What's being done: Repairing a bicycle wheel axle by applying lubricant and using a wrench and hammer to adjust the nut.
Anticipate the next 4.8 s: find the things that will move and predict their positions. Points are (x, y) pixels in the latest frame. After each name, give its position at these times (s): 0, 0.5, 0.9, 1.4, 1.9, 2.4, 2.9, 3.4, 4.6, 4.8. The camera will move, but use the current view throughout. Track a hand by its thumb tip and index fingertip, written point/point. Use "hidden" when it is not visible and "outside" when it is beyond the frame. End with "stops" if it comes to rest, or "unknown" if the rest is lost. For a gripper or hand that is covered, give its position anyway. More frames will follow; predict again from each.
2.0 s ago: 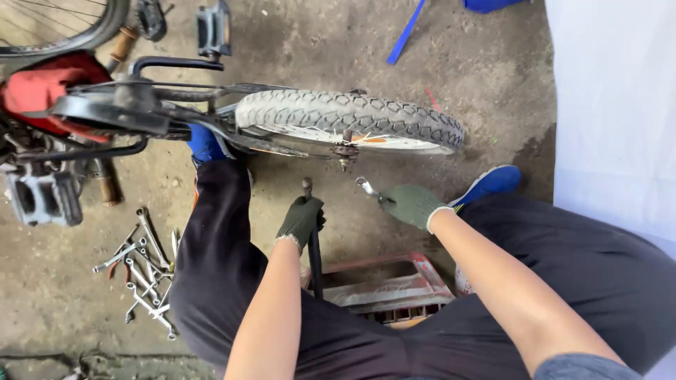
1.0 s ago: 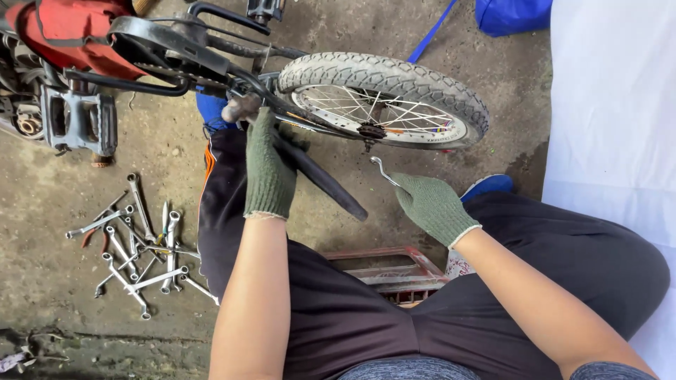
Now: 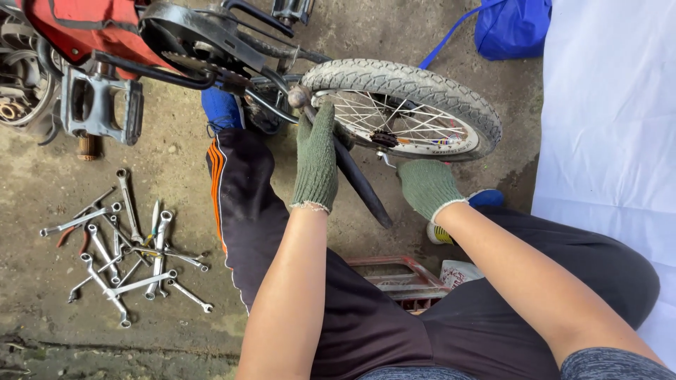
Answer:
silver offset ring wrench: (393, 166) (419, 168) (425, 168) (421, 160) (424, 159) (427, 133) (392, 130) (394, 187) (375, 160) (376, 161)
ball-peen hammer with dark handle: (342, 158) (342, 159) (350, 165) (344, 162) (346, 154) (348, 14) (335, 26) (368, 180) (400, 212) (416, 214)
left hand: (327, 104)/(322, 108) (329, 103)/(325, 110) (342, 105)/(337, 114) (345, 107)/(350, 120) (352, 112)/(349, 120) (373, 6)/(363, 13) (356, 19)/(345, 33) (370, 141)/(363, 139) (375, 169)/(378, 155) (373, 168)/(379, 154)
right hand: (409, 195)/(410, 179) (436, 175)/(434, 167) (448, 154)/(452, 147) (478, 144)/(454, 172) (506, 147)/(479, 162) (472, 134)/(453, 161) (350, 136)/(351, 143) (380, 227)/(390, 166) (386, 213)/(395, 209) (399, 211)/(405, 213)

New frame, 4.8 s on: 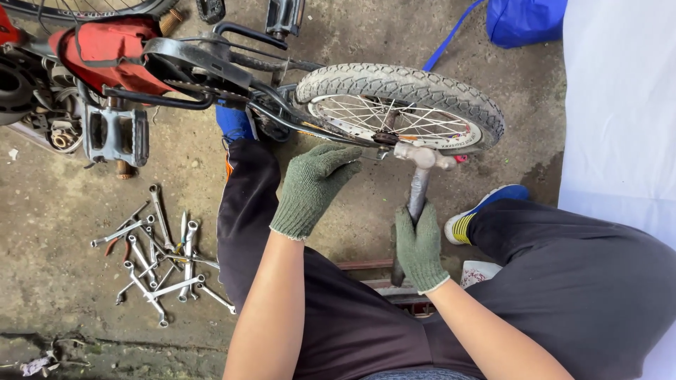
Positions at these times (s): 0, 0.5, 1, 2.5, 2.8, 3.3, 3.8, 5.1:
silver offset ring wrench: (361, 158) (355, 155) (355, 154) (346, 155) (342, 154) (339, 153) (334, 155) (330, 155)
ball-peen hammer with dark handle: (413, 211) (390, 213) (395, 208) (388, 205) (384, 204) (382, 205) (375, 204) (373, 201)
left hand: (358, 165)/(363, 151) (353, 164)/(357, 152) (350, 162)/(352, 150) (334, 142)/(333, 138) (328, 144)/(328, 140) (322, 146)/(326, 145) (315, 145)/(322, 143) (304, 143)/(308, 136)
right hand: (395, 209)/(402, 211) (375, 211)/(386, 208) (376, 205)/(387, 207) (368, 206)/(383, 197) (367, 206)/(383, 196) (366, 206)/(381, 199) (354, 208)/(377, 193) (354, 206)/(377, 196)

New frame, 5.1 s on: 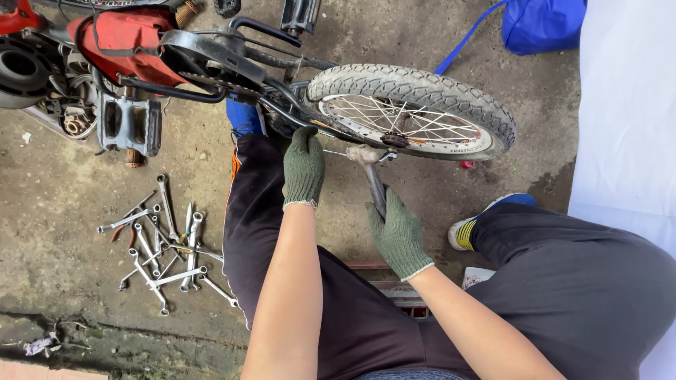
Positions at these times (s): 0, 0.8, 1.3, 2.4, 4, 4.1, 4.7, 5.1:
silver offset ring wrench: (338, 153) (343, 158) (344, 157) (351, 165) (361, 170) (361, 171) (364, 173) (373, 175)
ball-peen hammer with dark handle: (379, 201) (375, 208) (381, 201) (372, 196) (373, 190) (374, 188) (361, 191) (378, 192)
left hand: (313, 139)/(317, 132) (314, 141)/(306, 135) (318, 138)/(306, 139) (324, 140)/(313, 142) (314, 149)/(327, 160) (316, 148)/(328, 159) (348, 172)/(343, 164) (362, 194)/(346, 176)
right hand: (359, 205)/(383, 196) (359, 218)/(378, 197) (362, 213)/(383, 188) (369, 221)/(384, 193) (378, 219)/(388, 201) (380, 215)/(388, 200) (373, 227)/(380, 203) (390, 228)/(398, 206)

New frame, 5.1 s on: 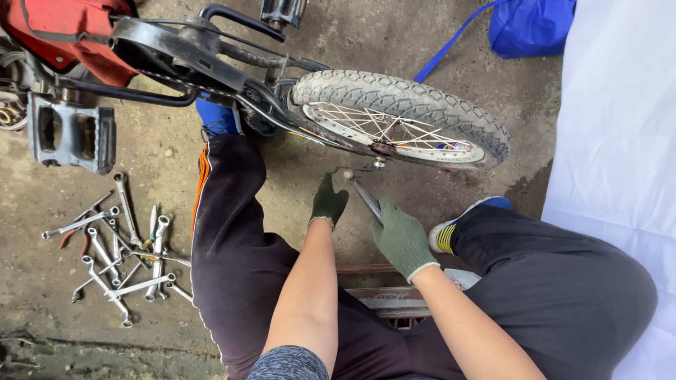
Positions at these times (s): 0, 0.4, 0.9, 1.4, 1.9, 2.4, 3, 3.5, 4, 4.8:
silver offset ring wrench: (357, 170) (356, 172) (373, 180) (410, 192) (415, 189) (395, 189) (354, 166) (329, 170) (349, 182) (409, 191)
ball-peen hammer with dark handle: (373, 206) (397, 232) (423, 215) (412, 248) (440, 228) stops
left hand: (346, 190)/(329, 170) (353, 175)/(339, 162) (390, 180)/(379, 183) (433, 187)/(432, 194) (435, 171)/(439, 180) (424, 204)/(417, 184) (314, 161)/(317, 153) (287, 159)/(280, 155) (334, 171)/(333, 176) (414, 188)/(436, 194)
right hand: (376, 229)/(385, 205) (393, 242)/(401, 237) (417, 232)/(422, 229) (398, 224)/(412, 208) (436, 215)/(444, 184) (395, 210)/(396, 196) (377, 248)/(369, 218) (397, 253)/(399, 229) (408, 250)/(408, 222) (446, 216)/(455, 204)

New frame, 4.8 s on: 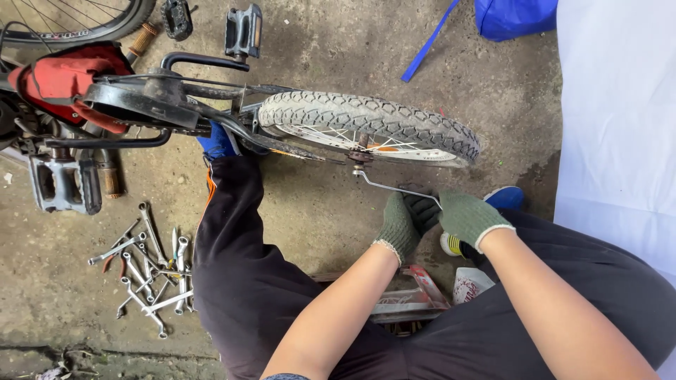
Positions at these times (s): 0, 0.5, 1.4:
silver offset ring wrench: (399, 190) (395, 185) (360, 179)
left hand: (404, 187)/(427, 190) (395, 192)/(403, 192) (331, 183)/(337, 163)
right hand: (438, 212)/(447, 199) (433, 214)/(418, 197) (367, 210)/(366, 180)

